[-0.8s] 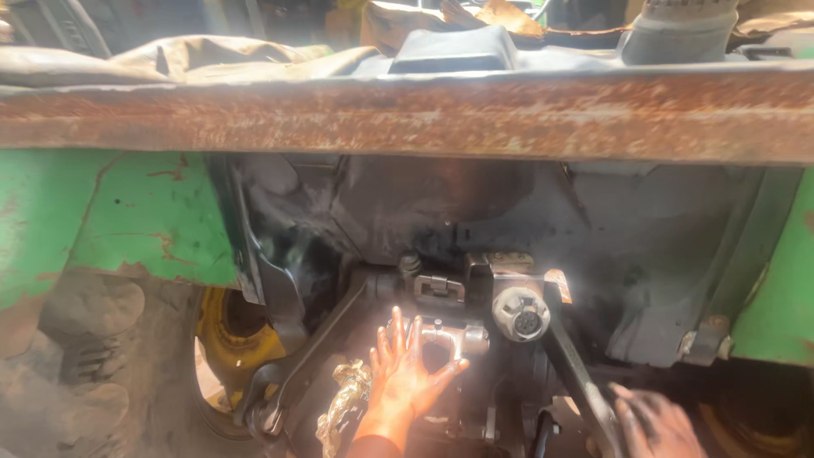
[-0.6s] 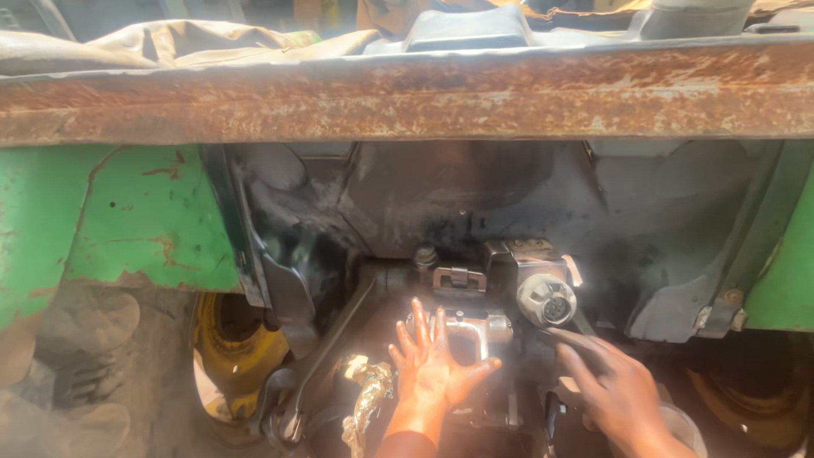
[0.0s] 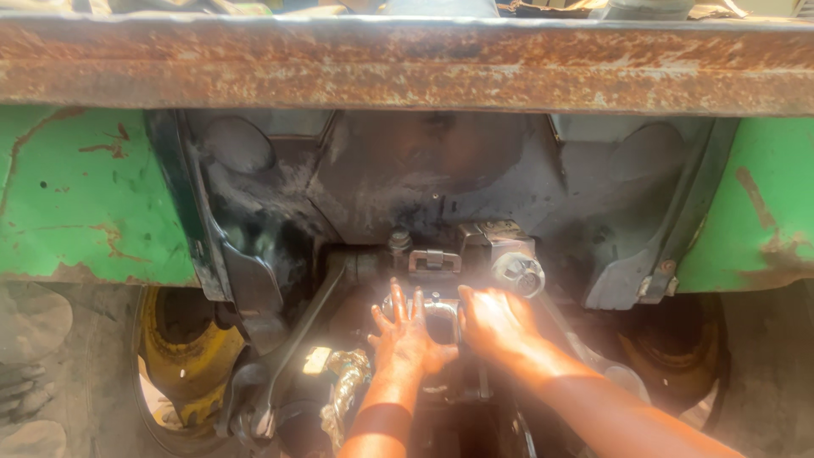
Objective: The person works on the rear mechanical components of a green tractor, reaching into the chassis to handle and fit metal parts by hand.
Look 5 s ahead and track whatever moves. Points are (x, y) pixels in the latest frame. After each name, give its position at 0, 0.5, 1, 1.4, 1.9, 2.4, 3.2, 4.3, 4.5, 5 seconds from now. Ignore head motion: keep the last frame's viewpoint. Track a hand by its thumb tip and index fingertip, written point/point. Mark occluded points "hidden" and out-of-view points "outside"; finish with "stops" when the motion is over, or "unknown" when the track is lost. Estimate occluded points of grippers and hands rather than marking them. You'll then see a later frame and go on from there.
left hand: (459, 355)/(414, 287) (445, 349)/(407, 281) (424, 344)/(429, 282) (414, 338)/(425, 283) (418, 347)/(426, 278) (416, 338)/(427, 278) (426, 340)/(428, 278) stops
right hand: (466, 314)/(468, 301) (453, 326)/(456, 288) (437, 330)/(444, 284) (434, 319)/(440, 275) (432, 315)/(438, 267) (432, 317)/(437, 274) (438, 316)/(441, 273) (431, 310)/(439, 271) (430, 311)/(437, 272) (436, 308)/(443, 271)

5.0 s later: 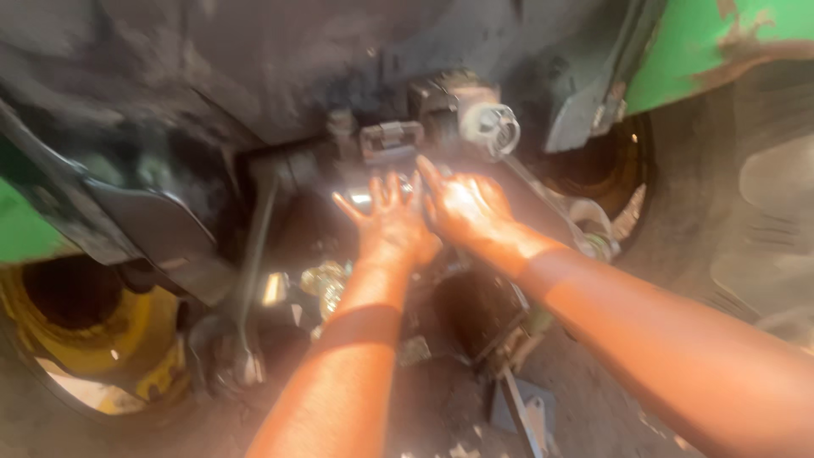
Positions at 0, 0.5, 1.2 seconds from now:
right hand: (433, 198)/(428, 154) (426, 203)/(414, 160) (426, 201)/(412, 149)

